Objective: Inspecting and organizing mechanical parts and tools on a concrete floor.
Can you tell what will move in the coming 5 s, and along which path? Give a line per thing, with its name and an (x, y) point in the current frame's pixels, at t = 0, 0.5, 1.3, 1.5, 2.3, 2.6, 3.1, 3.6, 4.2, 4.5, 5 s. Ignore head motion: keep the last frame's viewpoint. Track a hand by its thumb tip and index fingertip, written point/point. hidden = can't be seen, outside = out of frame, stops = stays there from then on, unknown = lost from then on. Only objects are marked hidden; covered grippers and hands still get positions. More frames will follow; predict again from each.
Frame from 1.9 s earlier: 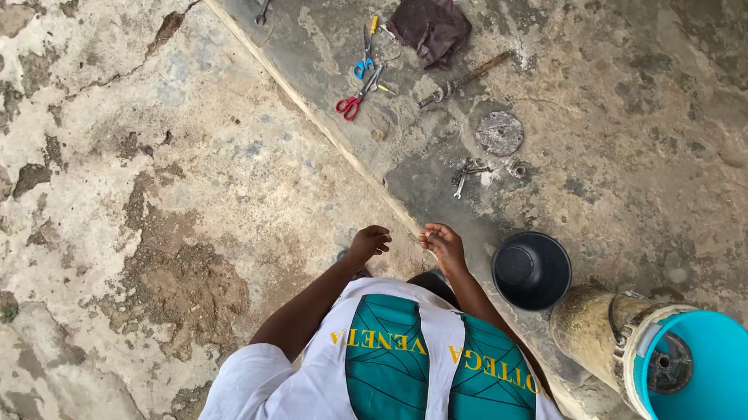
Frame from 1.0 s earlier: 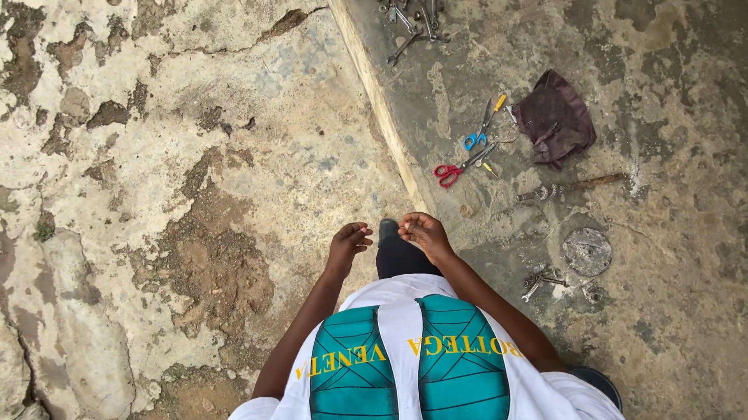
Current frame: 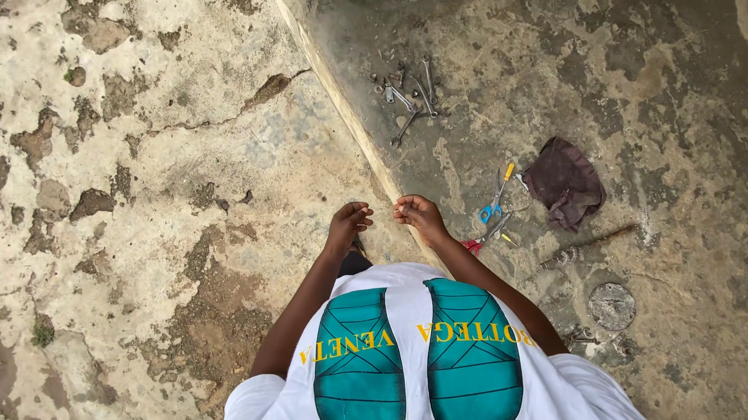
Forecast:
small shiny metal cylinder: (402, 66) (402, 66) (402, 66) (402, 66) (401, 60) (390, 22) outside outside outside outside outside
left hand: (364, 209)/(367, 205) (347, 144)/(351, 144) (371, 67)/(373, 70) (372, 59)/(374, 63) (364, 42)/(366, 46) (367, 20)/(371, 24) outside outside outside outside outside
right hand: (402, 206)/(399, 202) (369, 146)/(367, 144) (392, 69)/(393, 69) (392, 70)/(394, 69) (399, 64)/(400, 61) (386, 25)/(391, 20) outside outside outside outside outside

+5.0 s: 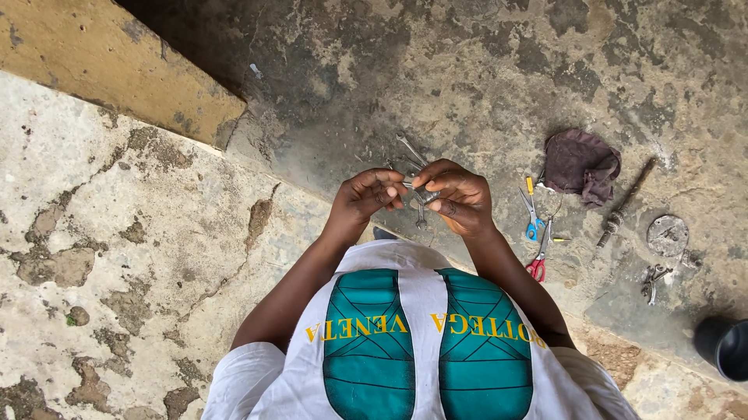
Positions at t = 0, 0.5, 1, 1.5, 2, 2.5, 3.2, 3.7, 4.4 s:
small shiny metal cylinder: (424, 194) (420, 202) (418, 204) (417, 200) (418, 201) (428, 190) (425, 185) (418, 195) (405, 195)
left hand: (393, 191)/(400, 179) (415, 216)/(417, 195) (413, 218)/(416, 194) (409, 210)/(414, 192) (410, 206)/(414, 195) (412, 215)/(415, 182) (410, 212)/(413, 180) (408, 201)/(415, 184) (404, 207)/(406, 181)
right hand: (433, 207)/(430, 189) (424, 219)/(425, 206) (432, 208)/(441, 181) (425, 216)/(432, 194) (421, 213)/(425, 196) (433, 202)/(436, 177) (431, 200)/(436, 175) (417, 208)/(425, 182) (418, 212)/(419, 184)

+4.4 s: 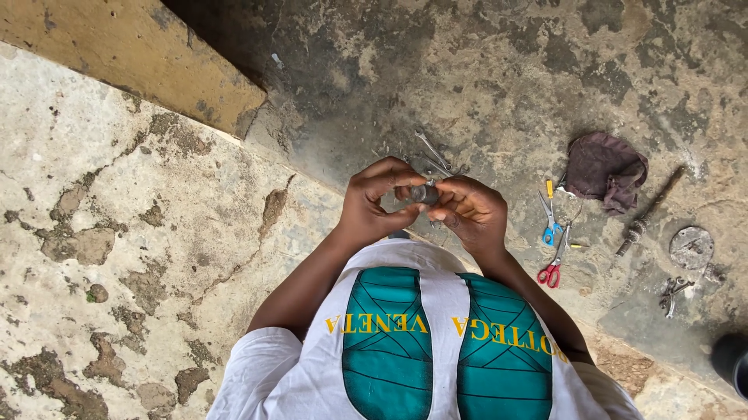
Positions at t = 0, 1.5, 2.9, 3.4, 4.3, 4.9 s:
small shiny metal cylinder: (423, 195) (487, 280) outside outside outside outside
left hand: (421, 207)/(425, 181) (475, 280)/(495, 270) outside outside outside outside
right hand: (435, 213)/(438, 184) (482, 288)/(491, 274) outside outside outside outside

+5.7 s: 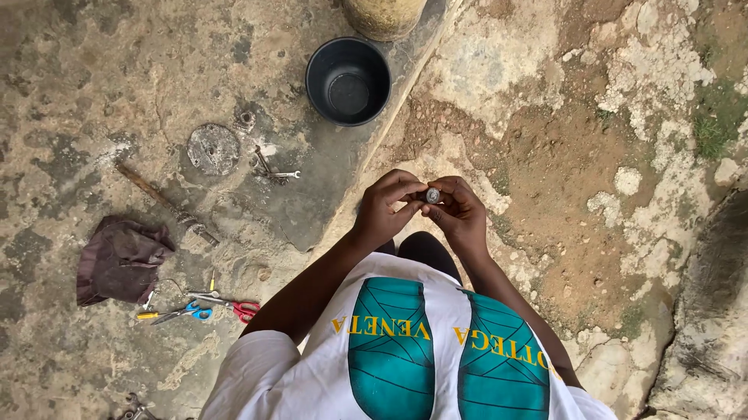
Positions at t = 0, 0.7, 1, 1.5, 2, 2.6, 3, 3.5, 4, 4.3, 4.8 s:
small shiny metal cylinder: (432, 196) (364, 85) (344, 78) (339, 84) (336, 85) (335, 86) (335, 86) (335, 86) (335, 86) hidden hidden
left hand: (422, 205)/(425, 186) (360, 131)/(352, 115) (357, 94)/(348, 82) (349, 86)/(339, 77) (352, 83)/(342, 77) (345, 63)/(332, 55) (347, 75)/(335, 67) (330, 206)/(314, 203) (345, 375)/(332, 381) outside outside
right hand: (424, 208)/(430, 189) (360, 91)/(359, 81) (344, 84)/(339, 71) (339, 85)/(333, 79) (337, 86)/(331, 77) (354, 78)/(348, 69) (340, 78)/(331, 73) (317, 185)/(304, 184) (327, 342)/(313, 344) (330, 395)/(318, 397) outside

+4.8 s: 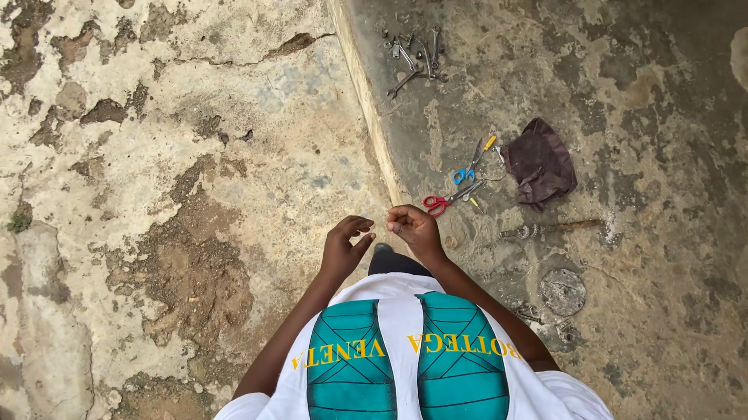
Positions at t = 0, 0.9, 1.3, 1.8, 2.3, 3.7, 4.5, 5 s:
small dark metal cylinder: (420, 55) (420, 55) (420, 55) (420, 55) (420, 55) hidden (434, 30) outside
left hand: (374, 236)/(373, 223) (325, 67)/(324, 56) (308, 20)/(309, 12) outside outside (430, 43)/(442, 37) (435, 26)/(443, 23) outside
right hand: (390, 226)/(390, 214) (353, 77)/(355, 68) (331, 30)/(334, 22) outside outside outside outside/(413, 0) outside

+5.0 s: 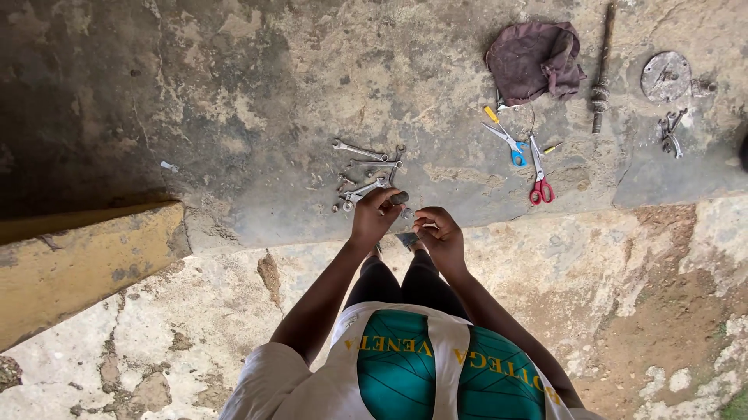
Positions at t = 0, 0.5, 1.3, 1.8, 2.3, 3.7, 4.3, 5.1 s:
small dark metal cylinder: (399, 198) (406, 233) (402, 255) (410, 268) (422, 273) (424, 291) (413, 286) (401, 269)
left hand: (403, 206)/(399, 191) (414, 259)/(411, 239) (387, 281)/(406, 265) (410, 299)/(411, 280) (408, 316)/(414, 289) (419, 331)/(424, 315) (406, 323)/(413, 309) (391, 304)/(400, 291)
right hand: (415, 229)/(416, 214) (422, 257)/(421, 237) (424, 296)/(426, 280) (412, 311)/(420, 295) (435, 315)/(426, 296) (430, 330)/(441, 324) (431, 335)/(442, 321) (425, 335)/(434, 321)

